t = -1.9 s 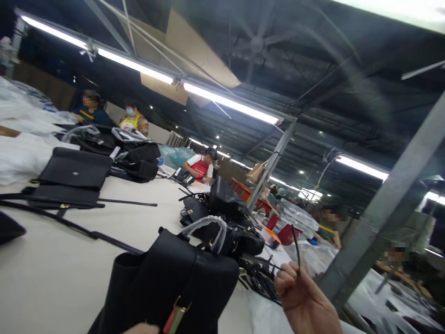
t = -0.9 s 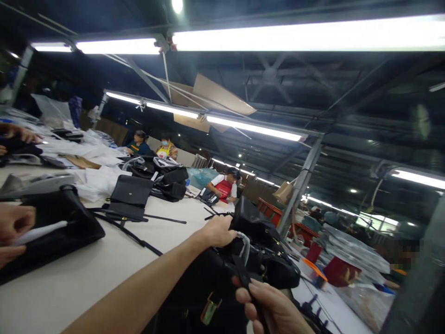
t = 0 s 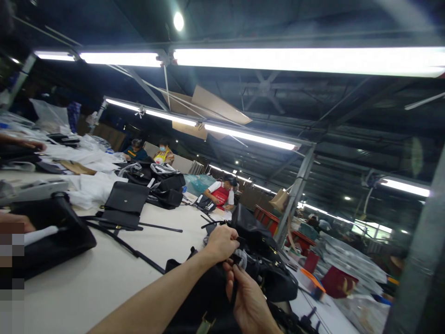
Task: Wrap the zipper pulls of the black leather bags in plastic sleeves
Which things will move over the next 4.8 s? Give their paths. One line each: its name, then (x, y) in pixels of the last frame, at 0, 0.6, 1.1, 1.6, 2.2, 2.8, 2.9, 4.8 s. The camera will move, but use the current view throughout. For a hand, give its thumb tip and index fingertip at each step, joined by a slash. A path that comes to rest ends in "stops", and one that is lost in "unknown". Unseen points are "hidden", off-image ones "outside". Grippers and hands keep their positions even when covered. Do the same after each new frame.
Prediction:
black leather backpack with wrapped handle: (203, 295) outside outside outside outside outside outside outside
black leather tag with strap: (235, 276) (233, 306) (227, 303) (230, 308) (227, 306) (228, 313) (229, 317) outside
left hand: (240, 244)/(239, 250) (235, 291)/(235, 289) (221, 310)/(225, 308) (224, 328)/(223, 320) (220, 330)/(219, 318) outside/(226, 319) outside/(224, 319) (242, 314)/(240, 329)
right hand: (230, 259)/(232, 263) (227, 300)/(220, 307) (225, 313)/(223, 298) (228, 316)/(229, 298) (232, 325)/(234, 304) (228, 328)/(234, 308) (227, 330)/(236, 312) unknown

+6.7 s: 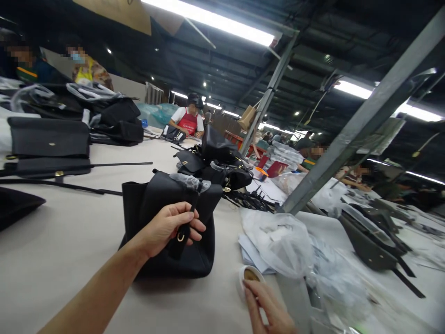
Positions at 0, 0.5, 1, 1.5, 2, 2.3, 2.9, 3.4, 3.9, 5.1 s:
black leather tag with strap: (181, 237) (184, 233) (182, 232) (182, 231) (183, 236) (186, 248) (180, 240) (178, 239) (173, 237) (170, 237)
translucent plastic sleeve: hidden hidden hidden (248, 249) (243, 240) (196, 244) (187, 239) (182, 247) (177, 244) (171, 242)
left hand: (200, 213)/(197, 217) (198, 214)/(196, 220) (196, 213)/(194, 221) (196, 212)/(194, 221) (195, 215)/(187, 221) (195, 224)/(186, 229) (190, 224)/(186, 228) (185, 229)/(184, 203) (177, 237)/(171, 238) (161, 244)/(162, 255)
right hand: (248, 293)/(242, 285) (257, 270)/(249, 271) (253, 251)/(249, 257) (252, 247)/(257, 258) (243, 236)/(246, 224) (196, 239)/(204, 224) (198, 216)/(196, 213) (182, 214)/(184, 215) (180, 213)/(187, 214) unknown

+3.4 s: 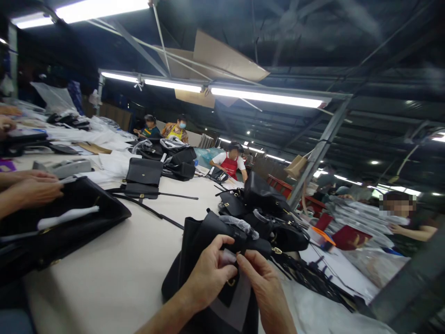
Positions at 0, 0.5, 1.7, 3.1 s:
black leather tag with strap: (230, 282) (227, 277) (223, 277) (258, 291)
translucent plastic sleeve: (234, 292) (230, 287) (224, 282) (261, 294)
left hand: (237, 273)/(236, 246) (231, 279)/(223, 279) (216, 280)/(215, 292) (262, 270)/(254, 280)

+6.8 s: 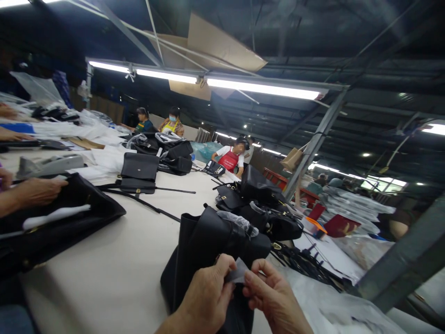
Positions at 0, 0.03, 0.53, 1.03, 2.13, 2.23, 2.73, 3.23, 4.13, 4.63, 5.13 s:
black leather tag with strap: (231, 286) (231, 286) (230, 288) hidden (228, 284) (229, 288) (241, 285) (247, 298) (263, 307) (255, 299) (246, 283)
translucent plastic sleeve: (236, 274) (237, 274) (229, 287) (231, 277) (226, 285) (227, 290) (242, 292) (248, 303) (263, 309) (255, 298) (246, 281)
left hand: (231, 283)/(238, 279) (232, 283)/(239, 280) (244, 277)/(243, 276) (236, 279)/(242, 272) (234, 263)/(234, 274) (236, 266)/(237, 276) (242, 273)/(242, 282) (252, 264)/(248, 278) (258, 270)/(250, 280) (259, 269)/(249, 276) (256, 266)/(246, 277)
right hand: (244, 269)/(252, 278) (244, 269)/(253, 277) (241, 271)/(236, 273) (237, 256)/(240, 269) (237, 263)/(239, 267) (238, 265)/(238, 271) (240, 273)/(233, 266) (263, 317)/(258, 273) (272, 333)/(272, 326) unknown

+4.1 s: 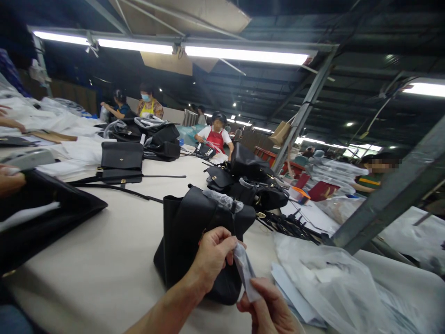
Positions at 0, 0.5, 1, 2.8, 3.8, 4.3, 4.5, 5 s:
black leather tag with strap: (245, 270) (237, 264) (228, 252) hidden hidden hidden hidden hidden
translucent plastic sleeve: (245, 271) (237, 263) (228, 250) (219, 251) (216, 253) (215, 251) (214, 252) (216, 255)
left hand: (240, 238)/(233, 248) (240, 238)/(232, 245) (237, 236)/(230, 247) (219, 248)/(224, 256) (214, 249)/(218, 254) (215, 247)/(213, 258) (215, 246)/(212, 258) (216, 256)/(210, 267)

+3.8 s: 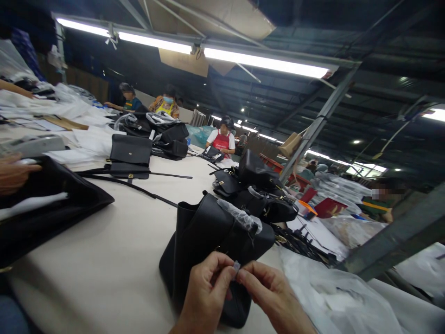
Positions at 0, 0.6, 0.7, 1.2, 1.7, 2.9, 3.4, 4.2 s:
black leather tag with strap: hidden hidden hidden hidden (235, 285) (239, 298) (247, 298) (248, 294)
translucent plastic sleeve: (235, 270) (233, 267) (233, 268) (235, 273) (235, 284) (239, 294) (247, 295) (248, 290)
left hand: (234, 266)/(237, 272) (235, 264)/(232, 275) (235, 263)/(231, 275) (236, 273)/(229, 286) (235, 269)/(225, 274) (237, 299)/(240, 301) (247, 305)/(247, 309) (254, 299)/(243, 314)
right hand: (235, 267)/(239, 291) (235, 265)/(236, 260) (238, 264)/(245, 259) (242, 277)/(248, 268) (242, 274)/(239, 261) (241, 306)/(232, 295) (243, 326)/(255, 299) unknown

